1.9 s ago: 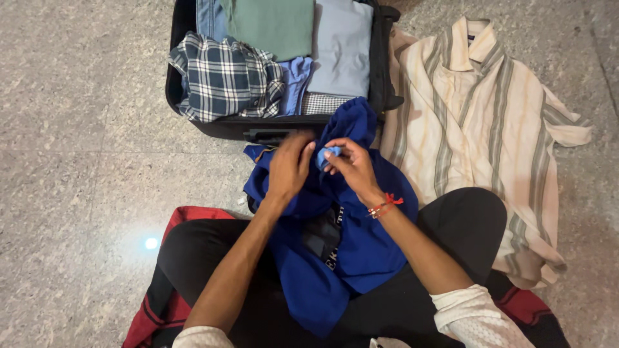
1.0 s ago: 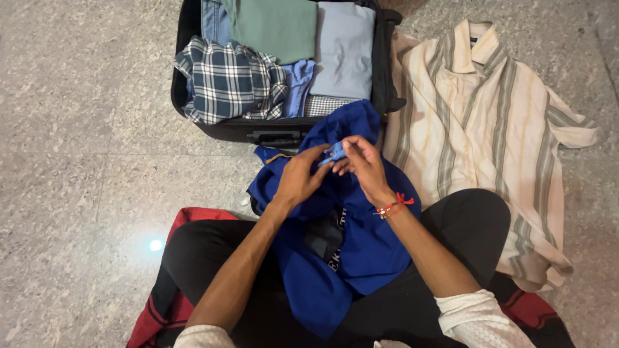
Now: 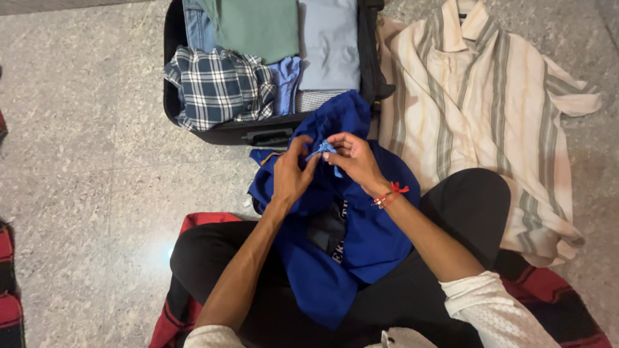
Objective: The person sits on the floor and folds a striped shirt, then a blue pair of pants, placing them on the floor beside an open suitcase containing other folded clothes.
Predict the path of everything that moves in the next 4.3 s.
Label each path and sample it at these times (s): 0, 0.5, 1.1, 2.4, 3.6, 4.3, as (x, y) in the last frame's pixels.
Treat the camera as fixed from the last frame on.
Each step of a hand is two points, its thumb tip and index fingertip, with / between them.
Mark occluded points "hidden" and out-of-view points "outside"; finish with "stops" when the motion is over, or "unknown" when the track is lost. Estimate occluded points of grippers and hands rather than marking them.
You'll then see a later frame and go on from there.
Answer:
left hand: (318, 154)/(311, 141) (316, 157)/(312, 146) (307, 151)/(304, 149) (316, 157)/(315, 152) (323, 162)/(319, 159) (322, 161)/(316, 157)
right hand: (327, 156)/(327, 145) (327, 151)/(327, 139) (325, 152)/(335, 152) (324, 154)/(321, 148) (332, 151)/(326, 145) (335, 147)/(333, 144)

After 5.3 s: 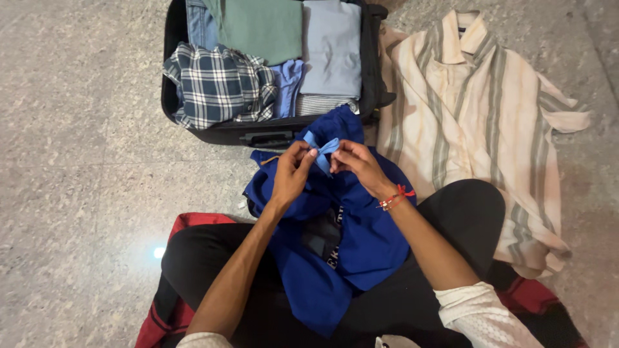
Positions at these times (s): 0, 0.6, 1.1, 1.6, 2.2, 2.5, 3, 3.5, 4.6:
left hand: (314, 153)/(313, 155) (311, 148)/(308, 150) (321, 154)/(319, 158) (322, 157)/(318, 151) (323, 157)/(317, 154) (318, 152)/(314, 150) (318, 156)/(317, 147) (330, 163)/(325, 160) (313, 151)/(308, 148)
right hand: (338, 152)/(333, 157) (416, 132)/(368, 100) (325, 170)/(338, 166) (330, 155)/(329, 161) (347, 147)/(332, 151) (343, 152)/(329, 143) (349, 140)/(337, 143) (350, 142)/(343, 139) (328, 169)/(331, 154)

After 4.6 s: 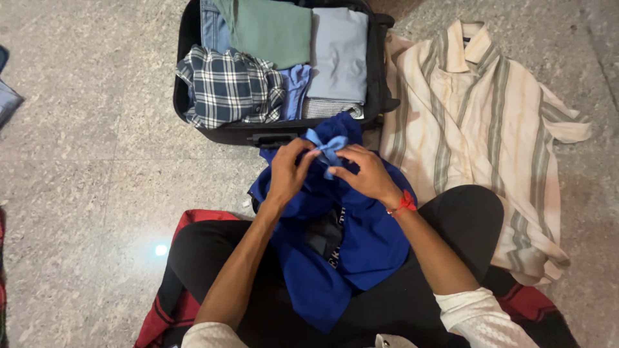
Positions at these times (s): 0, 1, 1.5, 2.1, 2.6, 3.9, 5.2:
left hand: (317, 152)/(312, 148) (315, 148)/(314, 150) (314, 144)/(313, 149) (312, 142)/(312, 152) (336, 179)/(328, 173) (340, 179)/(338, 174) (316, 151)/(322, 150)
right hand: (331, 170)/(335, 155) (356, 139)/(354, 128) (348, 147)/(348, 153) (403, 118)/(395, 123) (403, 115)/(395, 115) (351, 143)/(348, 128) (342, 162)/(346, 158)

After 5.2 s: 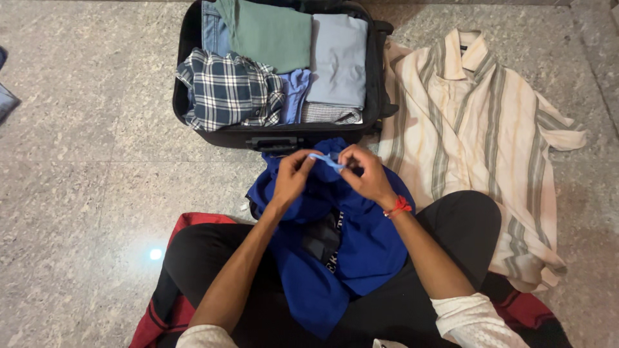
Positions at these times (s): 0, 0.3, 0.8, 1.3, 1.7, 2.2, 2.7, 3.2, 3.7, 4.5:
left hand: (315, 158)/(321, 156) (312, 154)/(317, 154) (307, 150)/(313, 146) (286, 142)/(279, 140) (250, 137)/(255, 134) (312, 177)/(306, 166) (306, 199)/(305, 193) (298, 199)/(290, 195) (305, 182)/(299, 161) (270, 144)/(257, 137)
right hand: (341, 169)/(345, 165) (354, 151)/(359, 151) (363, 144)/(361, 129) (363, 145)/(374, 123) (389, 131)/(384, 133) (387, 134)/(381, 134) (394, 132)/(388, 132) (382, 146)/(386, 131) (350, 160)/(358, 151) (400, 140)/(404, 145)

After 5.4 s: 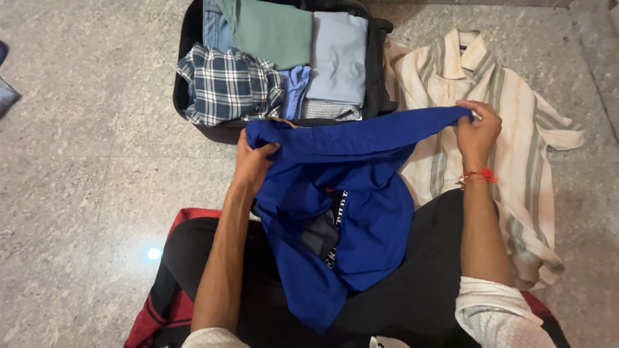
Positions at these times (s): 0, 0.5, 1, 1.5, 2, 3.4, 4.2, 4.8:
left hand: (274, 145)/(264, 126) (236, 127)/(236, 119) (253, 133)/(249, 120) (225, 127)/(237, 119) (227, 135)/(223, 117) (245, 127)/(243, 114) (239, 126)/(234, 121) (236, 124)/(236, 124)
right hand: (465, 115)/(461, 102) (486, 115)/(493, 104) (453, 126)/(452, 112) (471, 107)/(468, 101) (489, 110)/(503, 95) (482, 112)/(482, 97) (490, 101)/(493, 95) (488, 99)/(488, 101)

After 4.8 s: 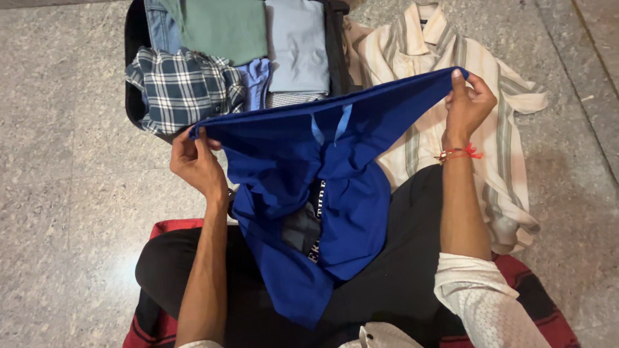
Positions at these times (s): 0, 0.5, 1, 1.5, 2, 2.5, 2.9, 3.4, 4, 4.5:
blue pants with light blue drawstring: (323, 169) (324, 168) (325, 168) (324, 171) (327, 163) (329, 161) (327, 163) (349, 182) (416, 145) (414, 104)
left hand: (198, 128)/(199, 128) (220, 130)/(217, 123) (229, 141)/(221, 128) (240, 137)/(262, 153) (245, 145)/(249, 136) (229, 136)/(207, 111) (231, 140)/(242, 133) (294, 157)/(309, 153) (418, 67)/(426, 59) (390, 91)/(393, 65)
right hand: (456, 72)/(456, 74) (460, 76)/(465, 66) (463, 85)/(477, 79) (447, 82)/(428, 99) (461, 80)/(441, 77) (462, 74)/(440, 64) (465, 74)/(445, 68) (530, 102)/(526, 93) (603, 57)/(615, 46) (502, 85)/(504, 73)

